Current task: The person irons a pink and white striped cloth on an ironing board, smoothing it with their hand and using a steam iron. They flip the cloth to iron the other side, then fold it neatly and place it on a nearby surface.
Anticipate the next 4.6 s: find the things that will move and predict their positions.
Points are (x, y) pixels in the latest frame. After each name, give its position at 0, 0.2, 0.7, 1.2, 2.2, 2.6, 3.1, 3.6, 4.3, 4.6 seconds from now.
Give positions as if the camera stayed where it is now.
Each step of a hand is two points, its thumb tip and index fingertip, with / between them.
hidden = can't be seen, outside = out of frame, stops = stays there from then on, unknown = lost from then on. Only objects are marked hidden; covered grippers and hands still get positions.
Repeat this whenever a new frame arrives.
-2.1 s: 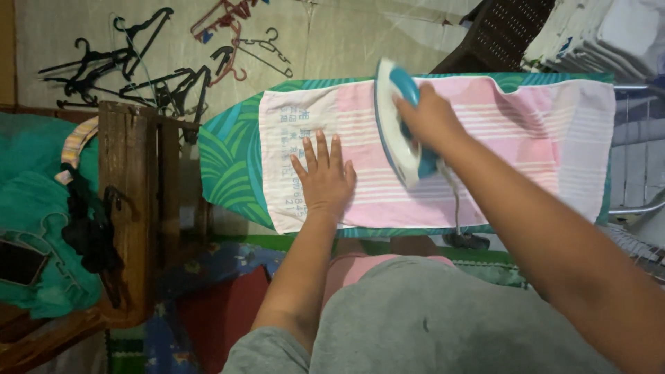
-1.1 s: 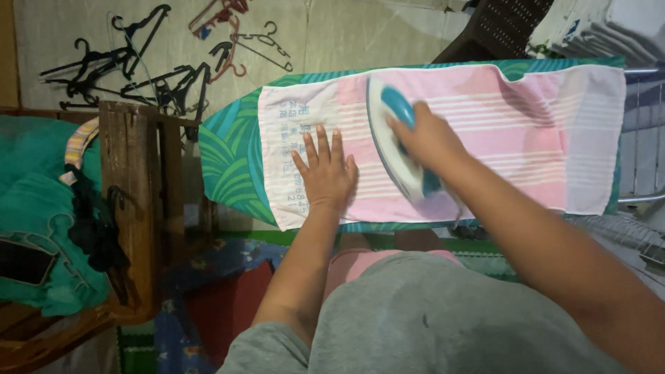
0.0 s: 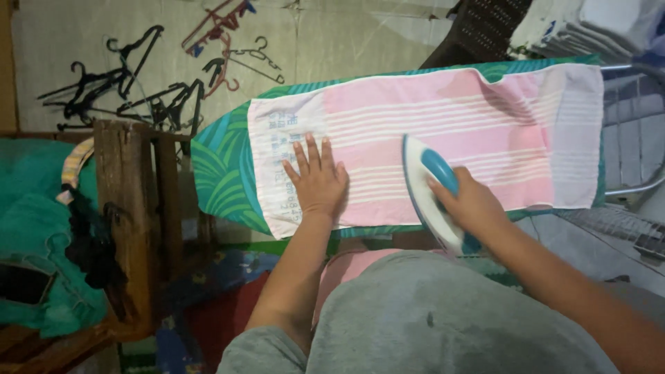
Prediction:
white and teal steam iron: (437, 193) (443, 190) (443, 129) (542, 156) (596, 146) (551, 144) (413, 173) (405, 161) (390, 137) (410, 192)
pink and white striped cloth: (428, 149) (428, 149) (428, 149) (440, 147) (441, 154) (449, 151) stops
left hand: (340, 165)/(325, 139) (341, 165)/(325, 138) (341, 165)/(326, 139) (359, 162)/(328, 138) (493, 174)/(481, 139) (383, 156)/(366, 135) (309, 175)/(297, 155) stops
right hand: (428, 183)/(447, 177) (437, 176)/(453, 178) (436, 104)/(456, 110) (550, 132)/(553, 143) (606, 124)/(606, 131) (558, 125)/(560, 129) (405, 158)/(419, 162) (401, 145)/(420, 150) (387, 115)/(406, 118) (406, 179)/(423, 176)

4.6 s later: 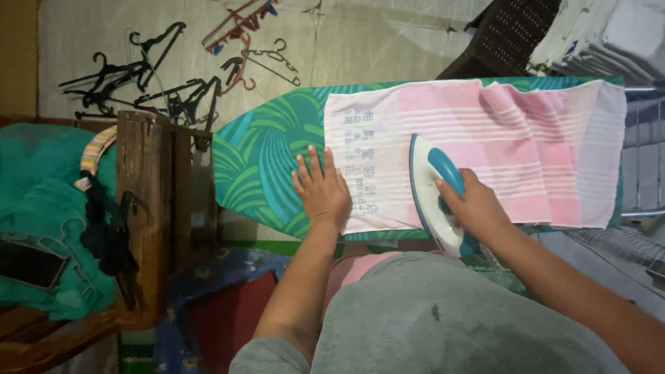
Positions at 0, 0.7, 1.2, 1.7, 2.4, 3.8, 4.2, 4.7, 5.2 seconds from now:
white and teal steam iron: (439, 193) (438, 168) (439, 163) (435, 162) (420, 137) (404, 136) (407, 133) (439, 165) (360, 156)
left hand: (337, 172)/(325, 148) (339, 170)/(327, 146) (340, 170)/(328, 146) (342, 171)/(327, 151) (333, 113)/(325, 113) (317, 153)/(307, 134) (316, 153)/(305, 133) (317, 152)/(306, 133) (297, 166)/(291, 143)
right hand: (437, 180)/(452, 178) (432, 150)/(450, 154) (434, 144)/(450, 148) (429, 142)/(444, 144) (416, 140)/(429, 118) (395, 130)/(415, 111) (397, 125)/(417, 107) (427, 155)/(452, 141) (348, 153)/(367, 136)

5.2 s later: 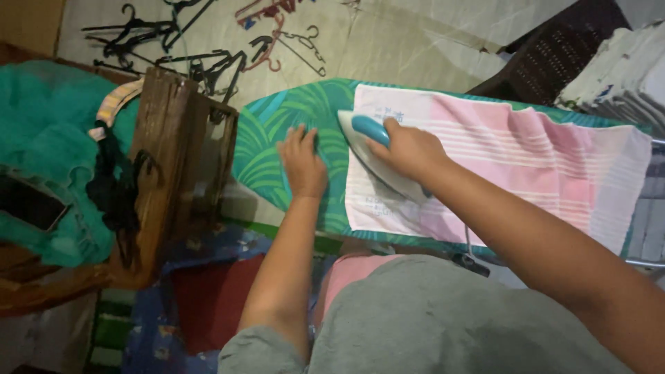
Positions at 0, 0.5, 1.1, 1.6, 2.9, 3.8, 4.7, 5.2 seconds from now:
white and teal steam iron: (380, 151) (408, 202) (396, 196) (391, 205) (402, 232) (424, 231) (385, 202) (366, 197)
left hand: (313, 150)/(312, 127) (307, 156)/(295, 135) (304, 155)/(295, 135) (306, 155)/(295, 134) (306, 155)/(295, 134) (308, 156)/(297, 135) (307, 154)/(297, 133) (290, 165)/(288, 142)
right hand: (371, 146)/(390, 133) (404, 201)/(420, 187) (388, 196)/(405, 178) (389, 213)/(402, 196) (399, 255)/(408, 236) (417, 250)/(425, 231) (381, 211)/(395, 194) (359, 197)/(373, 182)

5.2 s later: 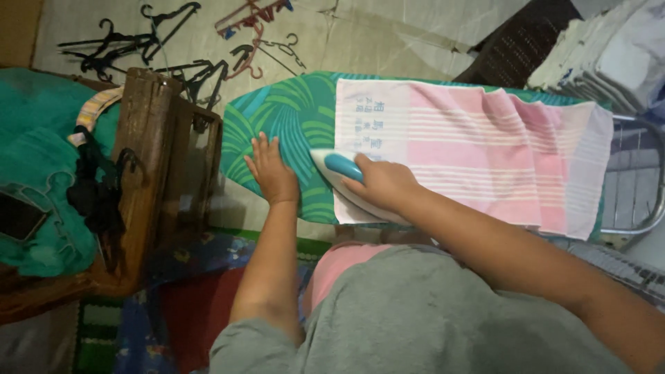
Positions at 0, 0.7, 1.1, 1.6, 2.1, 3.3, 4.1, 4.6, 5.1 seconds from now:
white and teal steam iron: (354, 182) (332, 167) (374, 185) (576, 200) outside outside stops
pink and white striped cloth: (471, 158) (471, 158) (471, 158) (480, 166) (424, 151) (407, 163) (415, 161) (435, 116) (455, 56)
left hand: (278, 160)/(275, 138) (263, 169)/(268, 147) (270, 164)/(275, 149) (365, 150)/(351, 144) (232, 126)/(220, 122) (239, 104)/(221, 103) (251, 82)/(246, 82) outside (123, 68)/(120, 73)
right hand: (347, 182)/(360, 168) (318, 162)/(339, 154) (367, 185)/(380, 170) (552, 186)/(564, 197) (637, 172)/(649, 187) (542, 136)/(552, 117) (555, 140)/(556, 132) (635, 77)/(632, 76) (647, 143)/(643, 141)

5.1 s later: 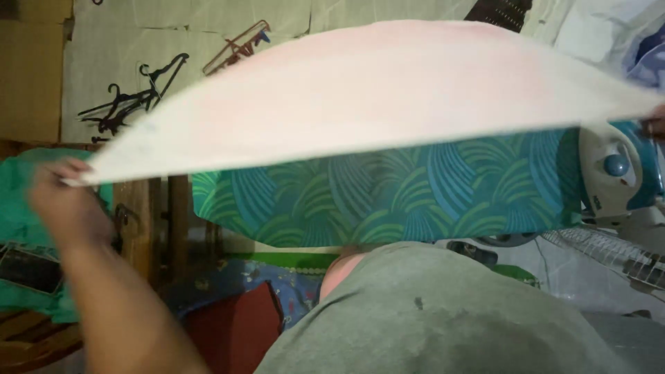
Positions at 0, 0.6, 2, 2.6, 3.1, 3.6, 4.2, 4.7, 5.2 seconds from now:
white and teal steam iron: (617, 166) (617, 166) (593, 139) (496, 136) (425, 144) (408, 113) (498, 94) (428, 131) (526, 133)
pink and white striped cloth: (374, 93) (373, 151) (356, 151) stops
left hand: (80, 174)/(74, 181) (179, 235)/(183, 232) (315, 165)/(297, 145) (311, 165)/(286, 145) (311, 166)/(288, 145) (311, 165)/(288, 143) (312, 166)/(289, 143) (312, 164)/(289, 142) (317, 159)/(292, 139)
right hand: (636, 126)/(632, 125) (577, 200)/(566, 193) (595, 144)/(626, 133) (509, 158)/(524, 143) (433, 165)/(458, 158) (428, 139)/(451, 130) (507, 103)/(541, 94) (430, 162)/(457, 160) (534, 134)/(551, 148)

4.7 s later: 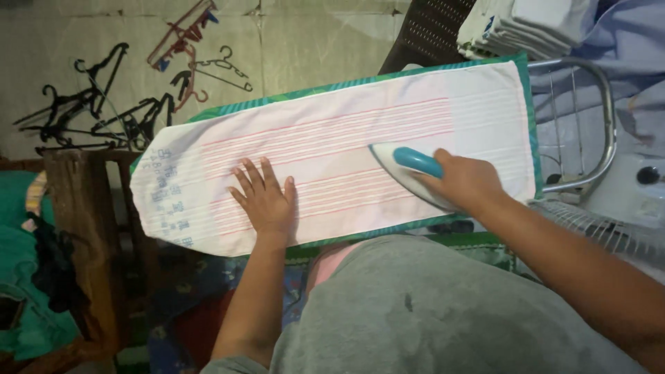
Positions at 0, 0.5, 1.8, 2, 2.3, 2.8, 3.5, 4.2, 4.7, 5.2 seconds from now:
white and teal steam iron: (419, 175) (515, 157) (453, 143) (380, 168) (379, 150) (336, 153) (292, 195) (404, 190) (578, 150) (576, 148)
pink and white striped cloth: (335, 160) (335, 160) (387, 140) (379, 141) (373, 152) (345, 162) (345, 162) (369, 170) (305, 188) (334, 177)
left hand: (290, 180)/(262, 158) (294, 174)/(265, 154) (302, 129)/(296, 117) (211, 137)/(189, 142) (224, 121)/(209, 109) (225, 181)/(210, 171) (224, 201)/(220, 180) (247, 188)/(221, 181) (73, 230)/(64, 232) (184, 171)/(163, 152)
right hand: (415, 176)/(442, 169) (517, 139)/(535, 151) (462, 134)/(465, 136) (377, 164)/(396, 165) (378, 135)/(398, 135) (326, 139)/(349, 137) (280, 193)/(301, 178) (400, 178)/(418, 172) (580, 133)/(591, 144) (577, 131)/(590, 138)

